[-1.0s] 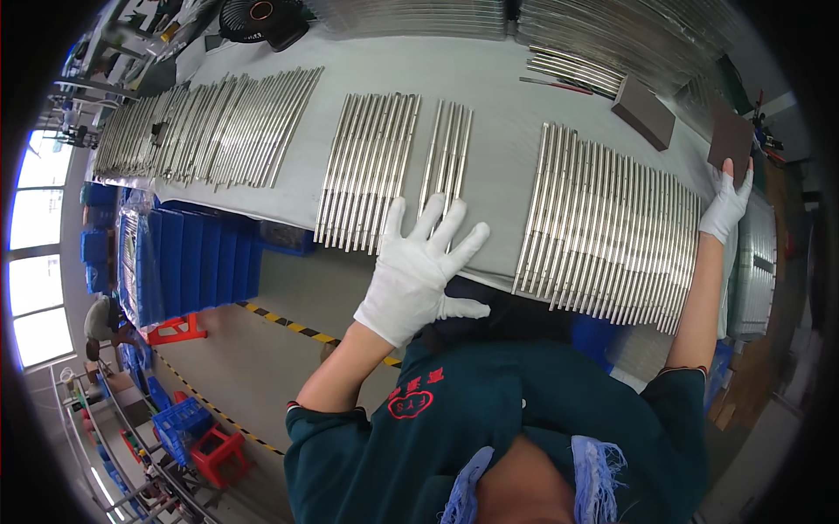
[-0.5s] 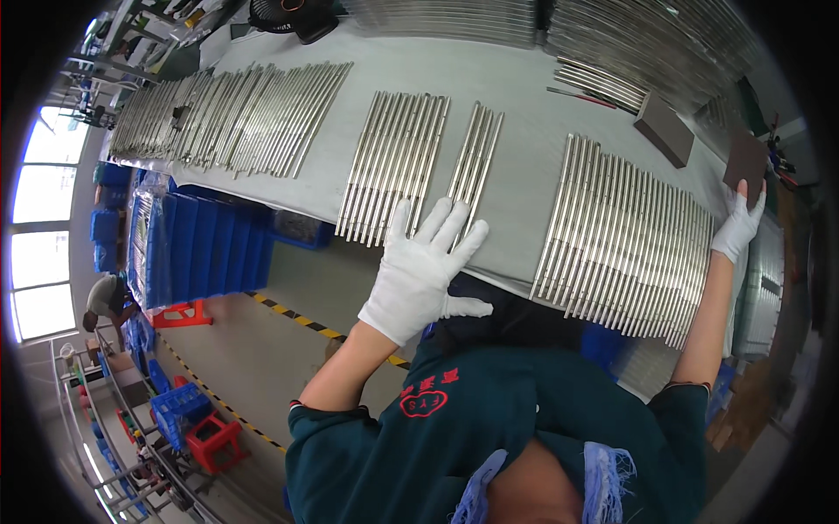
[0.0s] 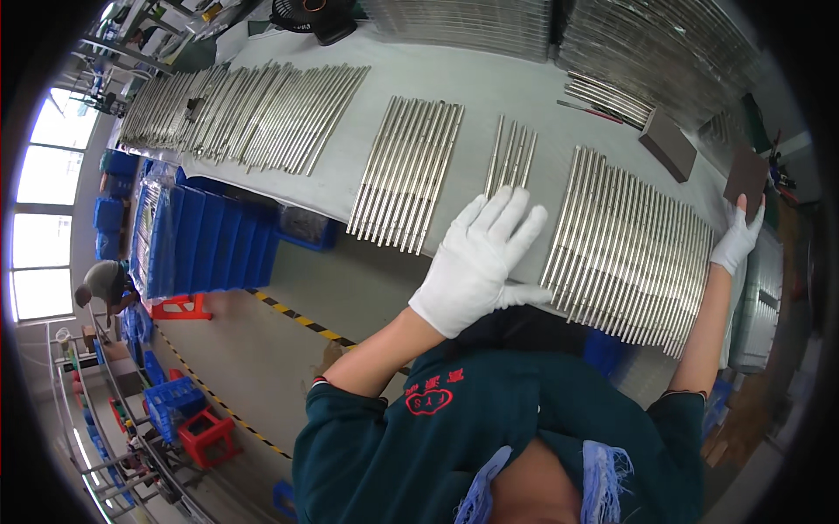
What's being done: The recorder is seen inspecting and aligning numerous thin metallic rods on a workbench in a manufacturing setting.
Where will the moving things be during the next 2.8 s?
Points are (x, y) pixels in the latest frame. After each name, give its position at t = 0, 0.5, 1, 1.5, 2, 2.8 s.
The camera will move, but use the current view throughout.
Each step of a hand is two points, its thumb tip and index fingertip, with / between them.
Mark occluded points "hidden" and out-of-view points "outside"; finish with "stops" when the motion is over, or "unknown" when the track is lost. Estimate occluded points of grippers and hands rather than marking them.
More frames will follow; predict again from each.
small bunch of metal rods: (507, 181) (541, 204) hidden hidden hidden hidden
larger bunch of metal rods: (406, 172) (406, 172) (414, 171) (427, 173) (414, 167) (407, 170)
left hand: (544, 308)/(544, 217) (555, 216)/(537, 189) (457, 273)/(425, 192) (497, 322)/(501, 235) (455, 289)/(435, 205) (501, 267)/(461, 185)

